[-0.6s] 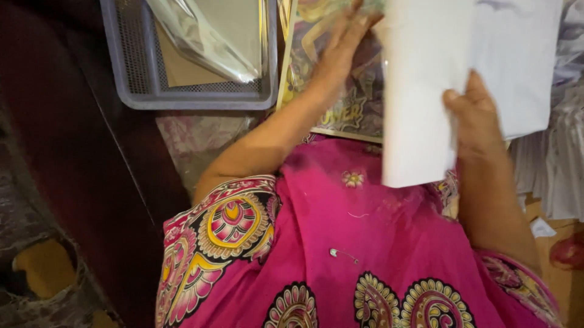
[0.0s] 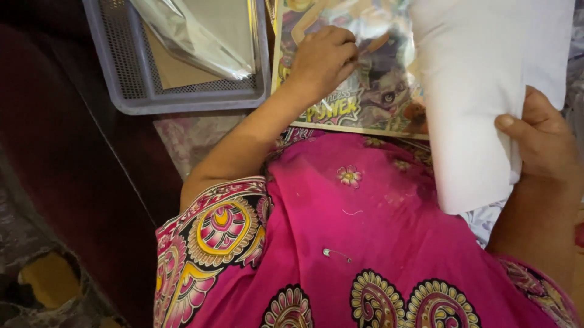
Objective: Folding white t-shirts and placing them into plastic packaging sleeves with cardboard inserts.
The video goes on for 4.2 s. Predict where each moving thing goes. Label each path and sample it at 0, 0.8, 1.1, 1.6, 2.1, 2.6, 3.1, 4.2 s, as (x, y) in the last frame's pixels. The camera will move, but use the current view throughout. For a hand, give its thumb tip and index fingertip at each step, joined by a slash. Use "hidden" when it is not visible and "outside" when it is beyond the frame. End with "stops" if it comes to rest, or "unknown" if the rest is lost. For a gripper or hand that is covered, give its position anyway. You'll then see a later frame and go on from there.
folded white t-shirt: (473, 102) (404, 115) (400, 88) (398, 72) (383, 57) (373, 57) (363, 64) (361, 75)
clear plastic sleeve: (367, 41) (373, 17) (362, 15) (373, 31) (367, 29) (373, 32) (368, 38) (365, 51)
left hand: (356, 62)/(353, 57) (367, 24)/(358, 26) (384, 42)/(380, 32) (318, 63)/(320, 62) (328, 80)/(329, 86) (307, 67)/(313, 64) (312, 85)/(311, 64) (306, 141)/(318, 134)
right hand: (499, 120)/(501, 90) (428, 110)/(418, 96) (420, 94)/(415, 77) (418, 80)/(418, 60) (403, 67)/(407, 41) (415, 61)/(419, 36) (418, 77)/(429, 64) (396, 119)/(391, 113)

